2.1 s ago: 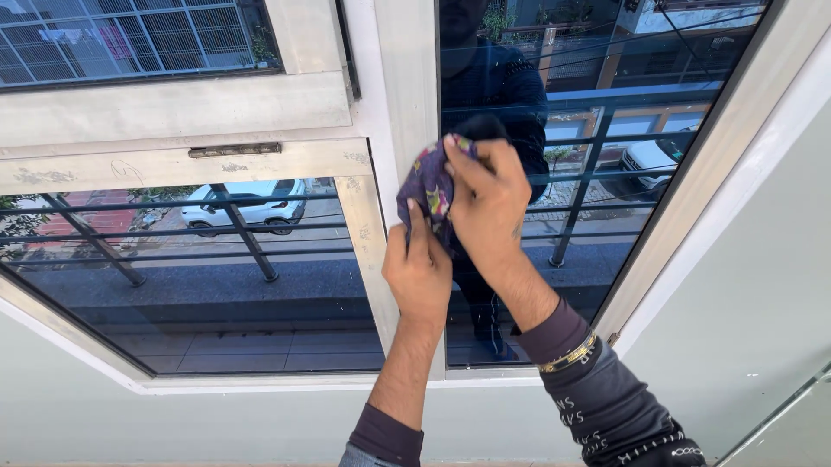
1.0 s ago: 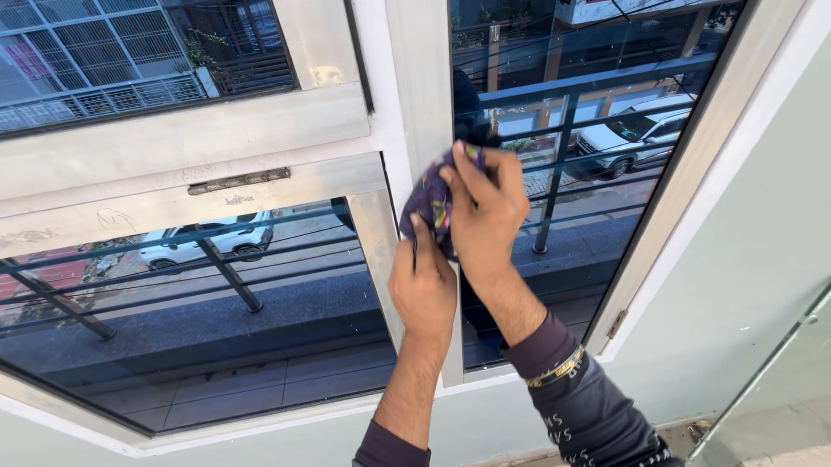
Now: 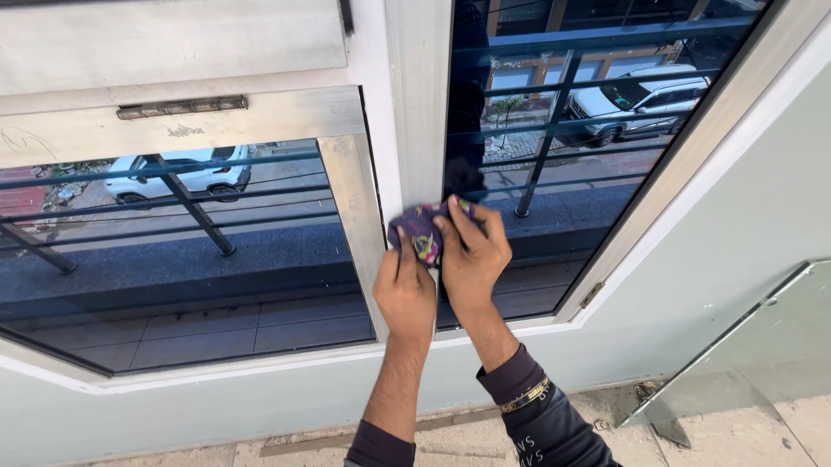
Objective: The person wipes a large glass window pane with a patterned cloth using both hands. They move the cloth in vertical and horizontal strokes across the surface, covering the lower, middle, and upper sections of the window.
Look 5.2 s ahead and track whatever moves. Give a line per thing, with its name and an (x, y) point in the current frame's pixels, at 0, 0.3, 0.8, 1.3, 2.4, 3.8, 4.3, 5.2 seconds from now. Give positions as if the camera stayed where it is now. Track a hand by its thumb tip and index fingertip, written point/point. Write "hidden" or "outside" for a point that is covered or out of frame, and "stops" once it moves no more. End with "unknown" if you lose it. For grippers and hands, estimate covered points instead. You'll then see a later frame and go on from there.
purple floral cloth: (422, 231) (420, 243) (423, 337) (492, 331) (589, 290) (586, 301) (602, 286) (605, 283)
left hand: (410, 257)/(404, 229) (403, 266)/(403, 238) (421, 352)/(418, 337) (498, 346)/(496, 337) (575, 311)/(577, 291) (579, 320)/(582, 306) (592, 307)/(592, 288) (581, 310)/(581, 289)
right hand: (440, 217)/(451, 196) (439, 232)/(446, 215) (439, 327)/(443, 319) (511, 326)/(506, 316) (602, 291)/(613, 283) (600, 298)/(605, 297) (618, 284)/(632, 276) (621, 263)/(630, 254)

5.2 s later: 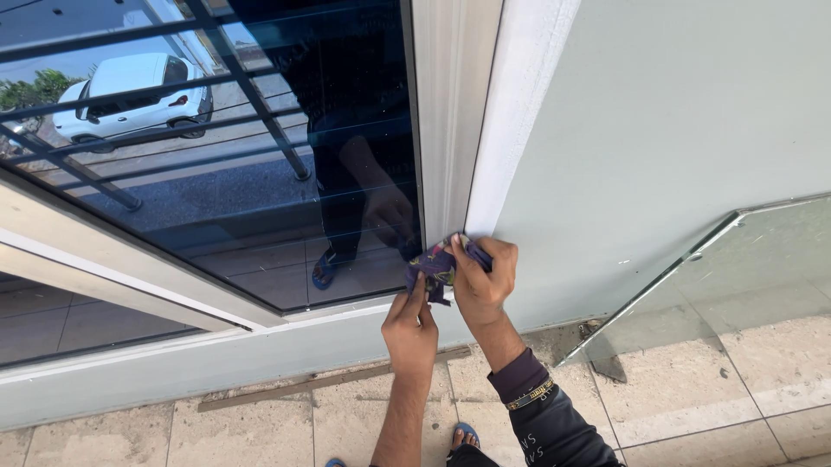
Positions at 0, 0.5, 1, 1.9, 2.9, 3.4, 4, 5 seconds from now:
purple floral cloth: (439, 265) (456, 176) (441, 149) outside (421, 43) outside outside outside
left hand: (422, 295)/(420, 269) (448, 255)/(446, 230) (463, 219)/(450, 192) (439, 92)/(444, 78) (435, 158)/(436, 145) (415, 95)/(415, 79) (304, 69)/(290, 46) outside
right hand: (453, 241)/(452, 232) (488, 169)/(468, 156) (450, 84)/(439, 98) outside outside outside unknown

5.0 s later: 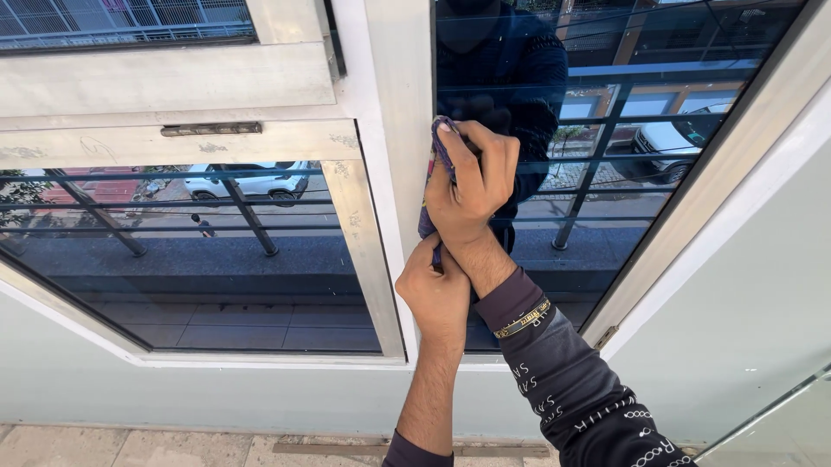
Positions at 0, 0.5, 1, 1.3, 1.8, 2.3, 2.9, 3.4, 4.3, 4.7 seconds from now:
purple floral cloth: (435, 182) (436, 243) (457, 259) (506, 258) (620, 229) (498, 207) (597, 181) (501, 180) (505, 131) (537, 149)
left hand: (446, 247)/(444, 234) (447, 290)/(446, 284) (473, 298)/(467, 304) (517, 297)/(508, 296) (609, 286)/(597, 280) (521, 269)/(506, 262) (578, 249)/(576, 243) (532, 237)/(522, 230) (517, 200)/(504, 198) (553, 216)/(539, 214)
right hand: (450, 142)/(441, 125) (451, 226)/(441, 209) (474, 255)/(461, 238) (527, 254)/(517, 234) (649, 218)/(644, 203) (516, 197)/(509, 179) (629, 171)/(627, 143) (480, 160)/(472, 144) (437, 104)/(426, 78) (473, 137)/(469, 119)

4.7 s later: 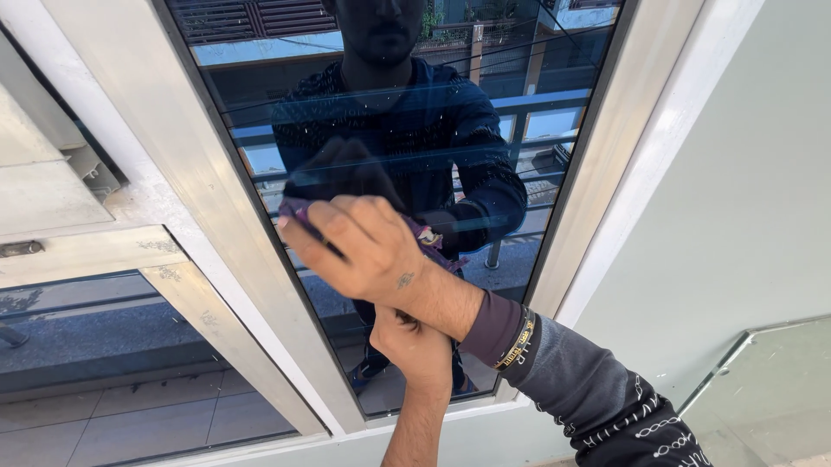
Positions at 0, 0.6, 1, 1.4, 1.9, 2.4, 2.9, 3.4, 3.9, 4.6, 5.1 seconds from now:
purple floral cloth: (390, 227) (490, 239) (452, 236) (420, 236) (485, 280) (335, 185) (444, 80) (475, 82) (533, 200) (566, 99) (548, 168)
left hand: (428, 287)/(413, 286) (495, 313)/(487, 306) (482, 309)/(469, 299) (462, 308)/(452, 304) (484, 333)/(478, 324) (378, 283)/(368, 268) (467, 214)/(461, 203) (484, 224)/(480, 207) (540, 285)/(533, 268) (541, 231)/(552, 201) (524, 263)/(529, 238)
right hand: (306, 231)/(287, 219) (515, 229)/(505, 216) (471, 227)/(456, 215) (423, 230)/(405, 224) (508, 268)/(502, 260) (339, 186)/(315, 159) (472, 51)/outside (510, 51)/outside (568, 185)/(565, 141) (607, 84)/(618, 15) (584, 147)/(591, 103)

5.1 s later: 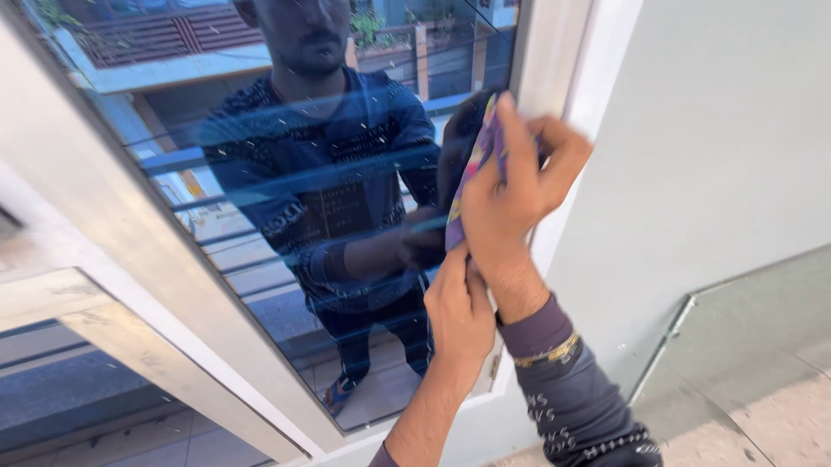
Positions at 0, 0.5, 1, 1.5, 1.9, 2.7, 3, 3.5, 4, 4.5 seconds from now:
purple floral cloth: (478, 166) outside outside outside (427, 19) outside outside outside outside hidden
left hand: (469, 261)/(471, 236) (356, 138)/(354, 104) (348, 143)/(323, 76) (404, 94)/(399, 4) (422, 107)/outside (378, 68)/outside outside outside outside unknown
right hand: (508, 143)/(505, 101) outside outside outside outside (389, 77)/outside outside outside outside unknown

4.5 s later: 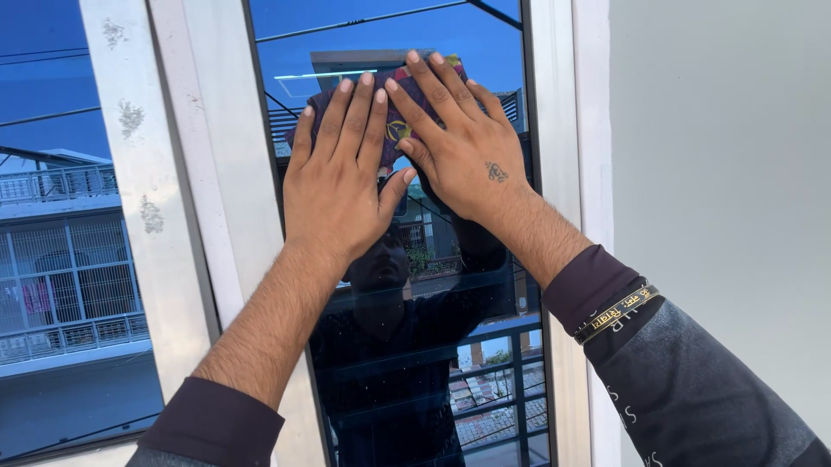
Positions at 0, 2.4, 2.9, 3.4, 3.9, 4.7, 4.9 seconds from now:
purple floral cloth: (384, 114) (408, 26) (431, 69) (438, 127) (461, 230) (482, 404) (485, 427)
left hand: (414, 172)/(379, 94) (433, 64)/(436, 2) (416, 97)/(432, 55) (422, 175)/(443, 118) (440, 275)/(466, 221) (469, 449)/(487, 403) outside/(490, 428)
right hand: (402, 141)/(390, 85) (452, 24)/(453, 17) (466, 81)/(462, 62) (472, 153)/(462, 102) (493, 253)/(487, 206) (506, 427)/(504, 385) (509, 452)/(508, 412)

